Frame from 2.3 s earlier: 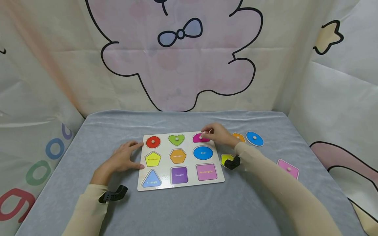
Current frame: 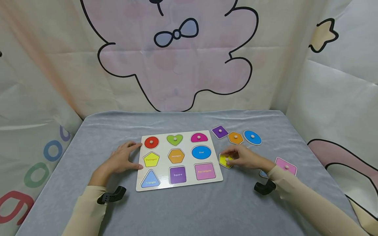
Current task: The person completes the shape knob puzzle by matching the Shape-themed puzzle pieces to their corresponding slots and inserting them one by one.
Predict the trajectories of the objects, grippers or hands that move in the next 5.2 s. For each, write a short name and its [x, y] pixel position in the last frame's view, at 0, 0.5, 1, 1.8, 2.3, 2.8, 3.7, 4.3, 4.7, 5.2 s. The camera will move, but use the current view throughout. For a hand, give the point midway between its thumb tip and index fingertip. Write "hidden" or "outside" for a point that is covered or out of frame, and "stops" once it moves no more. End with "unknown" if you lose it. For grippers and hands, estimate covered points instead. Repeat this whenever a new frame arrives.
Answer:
yellow pentagon puzzle piece: [226, 161] [226, 160] [227, 160] [223, 156] [214, 155] [205, 154] [190, 154] [179, 154] [172, 156] [165, 157]
right hand: [226, 160] [229, 161] [229, 161] [226, 158] [217, 156] [207, 155] [192, 156] [181, 157] [173, 158] [165, 159]

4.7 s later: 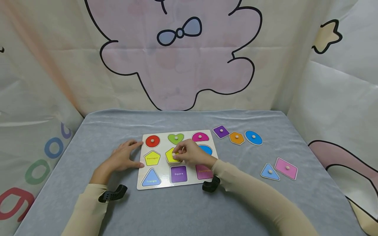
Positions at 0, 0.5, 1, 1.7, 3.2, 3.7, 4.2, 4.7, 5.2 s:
yellow pentagon puzzle piece: [174, 155] [166, 157] [159, 157] [152, 158] stops
right hand: [175, 157] [167, 158] [160, 159] [154, 160] [153, 159] [152, 159] [155, 156] [164, 152] [178, 148]

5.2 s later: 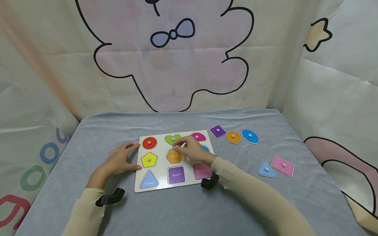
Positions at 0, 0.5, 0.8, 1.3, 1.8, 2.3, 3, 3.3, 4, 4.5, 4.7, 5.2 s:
orange hexagon puzzle piece: [233, 137] [233, 137] [233, 137] [233, 137] [233, 137] [233, 137] [233, 137] [233, 137] [230, 136] [227, 136] [225, 136] [219, 137]
right hand: [175, 149] [185, 143] [186, 141] [194, 137] [215, 131] [230, 130] [235, 136] [235, 137] [234, 136] [230, 136] [228, 136] [222, 137]

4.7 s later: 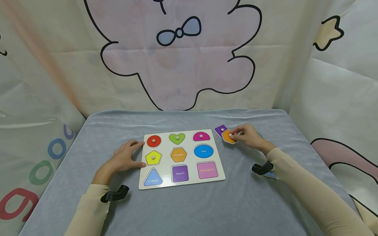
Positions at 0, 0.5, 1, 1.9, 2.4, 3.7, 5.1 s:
orange hexagon puzzle piece: [230, 136] [224, 137] [215, 139] [199, 143] [190, 146] [178, 154] [178, 154]
right hand: [233, 136] [226, 137] [218, 139] [200, 143] [192, 146] [180, 154] [178, 155]

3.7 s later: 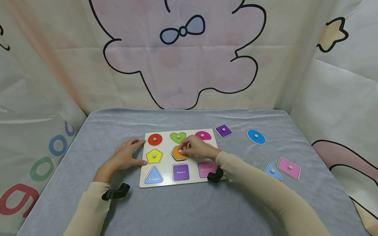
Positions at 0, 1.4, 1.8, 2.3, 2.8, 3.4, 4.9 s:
right hand: [181, 153] [180, 154] [180, 154] [180, 155] [182, 149] [191, 145] [220, 142]

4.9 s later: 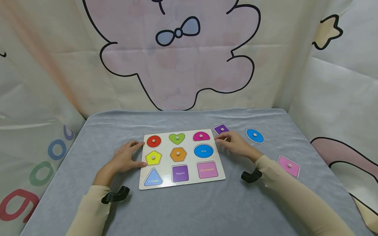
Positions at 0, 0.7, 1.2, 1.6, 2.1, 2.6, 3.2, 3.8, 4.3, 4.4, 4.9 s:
blue oval puzzle piece: [255, 136] [255, 136] [255, 136] [255, 136] [254, 135] [254, 135] [252, 135] [246, 133] [241, 133] [240, 133] [235, 134]
right hand: [218, 141] [236, 136] [248, 133] [255, 132] [257, 135] [259, 136] [256, 134] [250, 133] [245, 132] [244, 133] [239, 134]

